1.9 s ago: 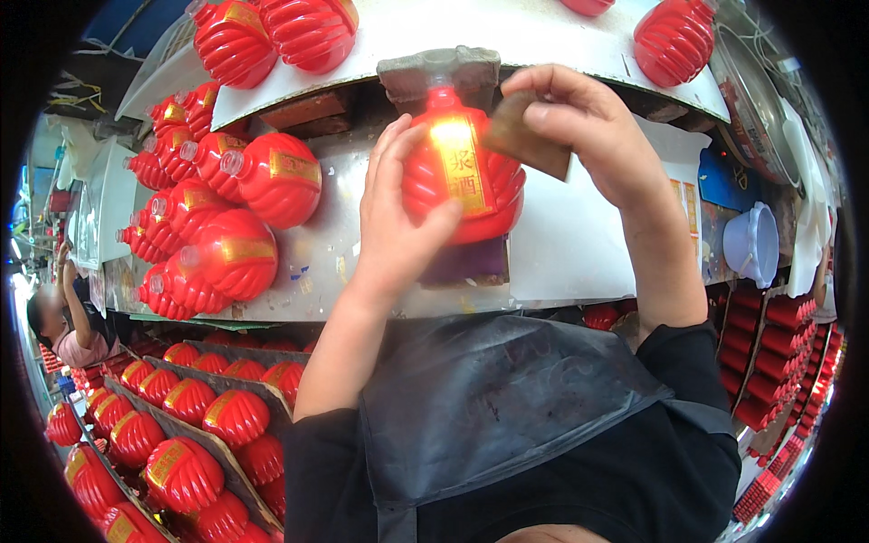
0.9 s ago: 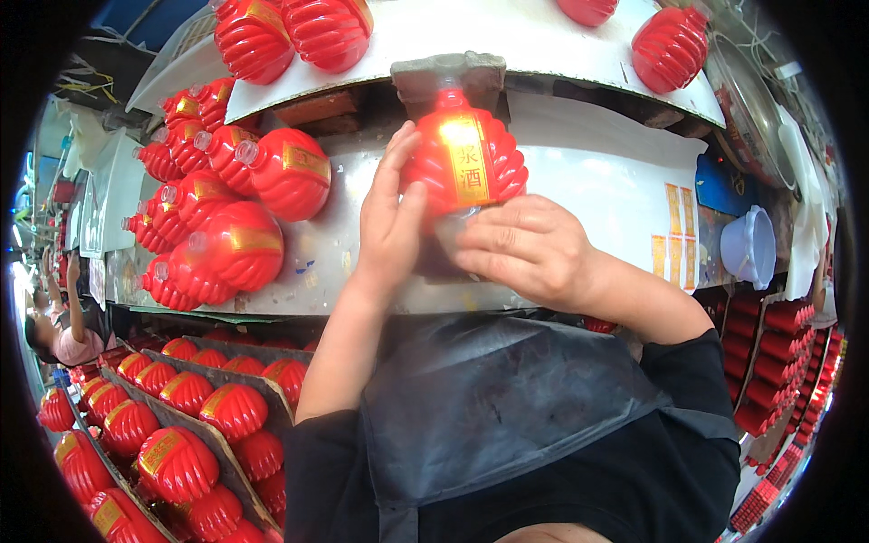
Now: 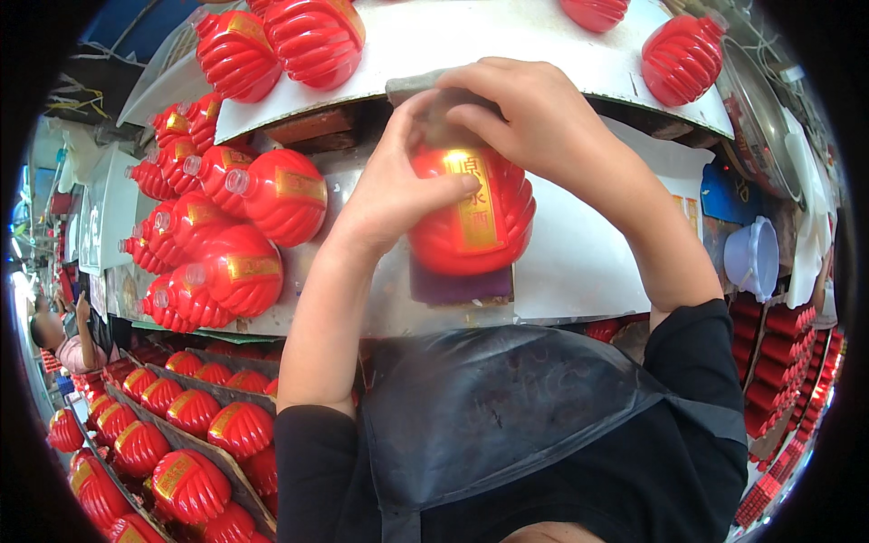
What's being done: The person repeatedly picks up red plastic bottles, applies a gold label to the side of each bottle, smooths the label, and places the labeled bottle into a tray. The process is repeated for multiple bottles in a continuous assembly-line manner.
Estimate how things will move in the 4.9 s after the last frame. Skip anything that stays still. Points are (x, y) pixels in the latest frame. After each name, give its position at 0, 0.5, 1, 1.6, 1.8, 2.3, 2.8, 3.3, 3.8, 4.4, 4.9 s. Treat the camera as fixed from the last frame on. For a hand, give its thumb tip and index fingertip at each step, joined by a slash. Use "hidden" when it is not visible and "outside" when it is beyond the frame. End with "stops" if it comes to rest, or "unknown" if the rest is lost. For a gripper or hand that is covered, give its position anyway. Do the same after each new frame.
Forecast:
brown scraper card: (455, 119) (477, 220) (497, 166) (484, 279) (522, 191) (492, 174) (496, 204) (498, 225) (512, 217) (503, 211) (533, 197)
red ribbed bottle: (470, 204) (461, 210) (470, 220) (461, 201) (465, 214) (463, 220) (457, 217) (446, 199) (442, 197) (455, 227) (470, 228)
left hand: (476, 177)/(435, 98) (446, 148)/(445, 103) (484, 226)/(449, 114) (455, 133)/(447, 105) (453, 132)/(454, 109) (442, 126)/(453, 111) (419, 117)/(431, 106) (399, 108)/(412, 106) (393, 110)/(407, 107) (442, 142)/(448, 126) (459, 165)/(459, 139)
right hand: (465, 109)/(455, 90) (501, 232)/(480, 211) (512, 159)/(499, 115) (513, 287)/(501, 292) (518, 200)/(522, 169) (493, 178)/(476, 150) (477, 189)/(456, 171) (524, 249)/(522, 242) (529, 240)/(534, 236) (511, 189)/(510, 152) (541, 210)/(539, 178)

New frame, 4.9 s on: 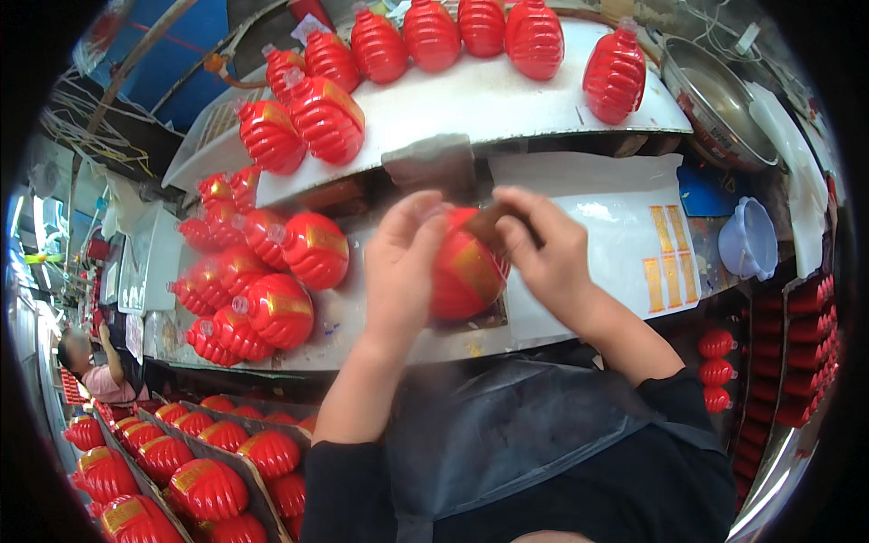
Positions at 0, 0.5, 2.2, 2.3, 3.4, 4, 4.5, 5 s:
brown scraper card: (496, 225) hidden (765, 387) (776, 374) (736, 147) (755, 130) (663, 229) hidden
red ribbed bottle: (462, 265) (356, 89) (411, 98) (395, 94) stops
red ribbed bottle: hidden hidden (761, 319) (774, 298) (715, 107) (734, 93) (569, 191) (440, 234)
left hand: (432, 207)/(433, 190) (336, 27)/(336, 24) (482, 84)/(487, 64) (492, 94)/(498, 73) (425, 232)/(430, 217) (459, 275)/(464, 257) (524, 293)/(547, 239) (421, 222)/(406, 180)
right hand: (505, 234)/(497, 209) (735, 292)/(722, 297) (779, 357)/(772, 363) (795, 340)/(787, 344) (729, 118)/(740, 126) (761, 100)/(758, 112) (608, 143)/(613, 137) (623, 262)/(622, 260)

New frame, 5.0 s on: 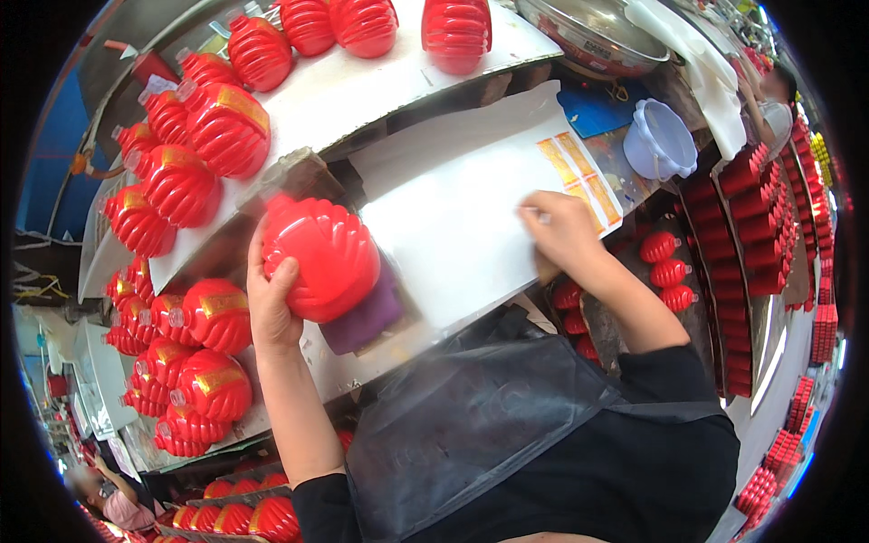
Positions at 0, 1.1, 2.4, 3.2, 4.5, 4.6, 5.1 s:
brown scraper card: hidden (451, 241) (400, 270) (413, 288) (409, 292) (415, 285) (419, 279)
gold label with red characters: hidden (361, 204) (313, 247) stops
left hand: (293, 256)/(272, 215) (321, 253)/(276, 224) (322, 264)/(279, 217) (327, 270)/(283, 229) (318, 271)/(282, 232) (306, 270)/(282, 233) (303, 271)/(281, 234)
right hand: (525, 212)/(523, 210) (381, 194)/(383, 197) (341, 234)/(318, 185) (348, 259)/(330, 188) (346, 259)/(328, 192) (349, 250)/(329, 193) (360, 229)/(325, 192)

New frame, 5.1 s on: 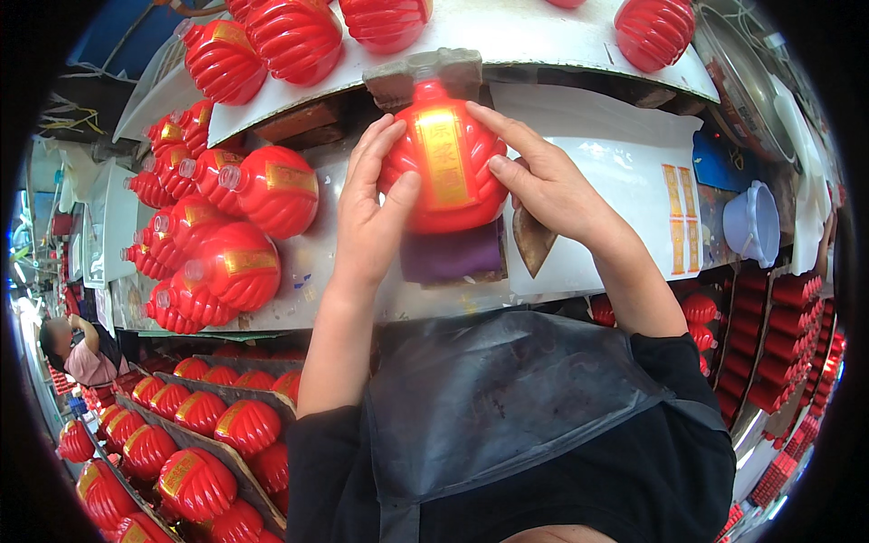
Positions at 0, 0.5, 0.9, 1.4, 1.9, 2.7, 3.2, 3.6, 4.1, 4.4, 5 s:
brown scraper card: (532, 238) (537, 236) (517, 219) (517, 220) (534, 154) (485, 203) (488, 172) (434, 122) (450, 229) (456, 87) (443, 121)
red ribbed bottle: (443, 163) (443, 161) (448, 164) (447, 163) (450, 160) (447, 158) (444, 161) (448, 166) (450, 164) (450, 176) (453, 186)
gold label with red characters: (443, 157) (443, 157) (445, 159) (448, 160) (448, 159) (445, 155) (445, 154) (453, 172) (450, 162) (451, 180) (456, 203)
left hand: (415, 176)/(400, 126) (436, 188)/(399, 123) (448, 181)/(422, 104) (454, 182)/(427, 108) (454, 185)/(430, 107) (428, 180)/(391, 125) (428, 189)/(387, 125) (439, 197)/(389, 127) (394, 128)/(413, 109) (409, 141)/(407, 101) (460, 163)/(427, 85)
right hand: (493, 159)/(470, 105) (494, 153)/(475, 97) (474, 147)/(454, 101) (470, 151)/(452, 103) (500, 65)/(482, 74) (498, 205)/(499, 206) (492, 176)/(487, 143) (436, 114)/(421, 93) (472, 226)/(458, 214) (464, 83)/(449, 50) (458, 118)/(436, 82)

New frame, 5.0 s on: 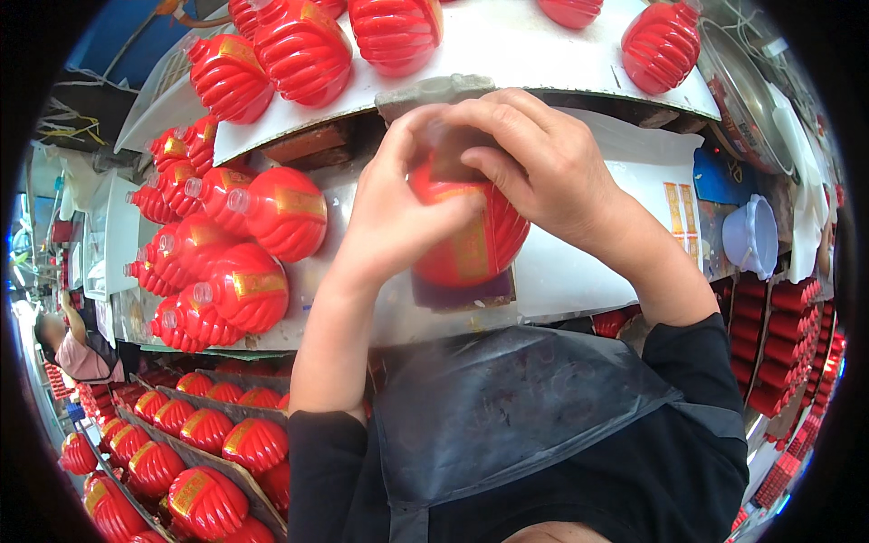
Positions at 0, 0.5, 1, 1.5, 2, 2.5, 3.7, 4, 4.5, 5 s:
brown scraper card: (459, 152) (465, 275) (474, 132) (464, 284) (511, 155) (470, 218) (692, 247) (702, 354) (683, 330) (674, 340)
red ribbed bottle: (466, 214) (461, 203) (463, 212) (458, 196) (456, 207) (448, 206) (571, 71) (502, 6) stops
red ribbed bottle: (704, 319) (704, 319) (704, 319) (704, 319) (704, 319) (704, 319) (704, 319) (704, 319) (689, 317) (679, 322)
gold label with red characters: (468, 231) (457, 210) (464, 223) (454, 197) (461, 216) (458, 210) (610, 86) (535, 6) stops
left hand: (473, 192)/(439, 111) (434, 144)/(420, 99) (464, 160)/(436, 103) (427, 122)/(422, 97) (423, 131)/(427, 116) (403, 126)/(409, 115) outside outside outside outside
right hand: (473, 149)/(454, 114) (489, 265)/(473, 261) (483, 128)/(471, 92) (498, 285)/(491, 280) (502, 165)/(501, 124) (496, 232)/(489, 224) (705, 239)/(699, 221) (716, 338)/(713, 333) (700, 318)/(711, 321) (692, 325)/(692, 334)

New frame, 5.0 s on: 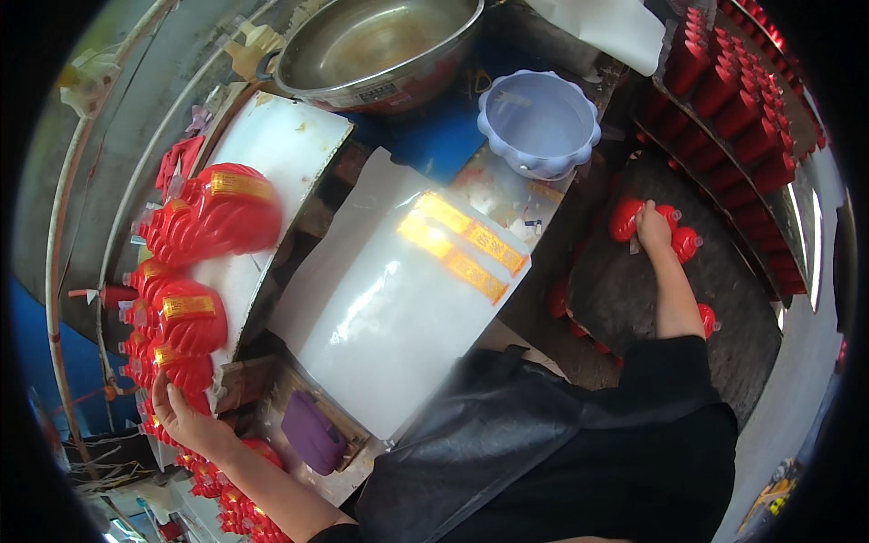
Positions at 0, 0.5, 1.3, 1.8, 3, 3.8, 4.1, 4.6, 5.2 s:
brown scraper card: (635, 242) (714, 130) (435, 40) (444, 18) (469, 331) (425, 353) (292, 435) stops
red ribbed bottle: (627, 219) (633, 55) (400, 27) (399, 21) (288, 407) (291, 391) (293, 395) (294, 395) (289, 402)
gold label with red characters: (475, 276) (475, 276) (475, 276) (475, 276) (475, 276) (372, 349) (244, 413) (264, 425) (262, 424)
left hand: (163, 386)/(157, 372) (236, 369)/(228, 356) (267, 416)/(260, 406) (279, 437)/(274, 427) (252, 428)/(241, 399) (272, 423)/(246, 399) (267, 425)/(248, 401) (257, 412)/(240, 396) (280, 423)/(237, 402)
right hand: (637, 212)/(646, 216) (713, 73)/(701, 80) (405, 19)/(427, 3) outside/(422, 7) (437, 291)/(442, 282) (380, 340)/(394, 340) (256, 409)/(254, 408) (309, 448)/(287, 440) (263, 413)/(241, 394)

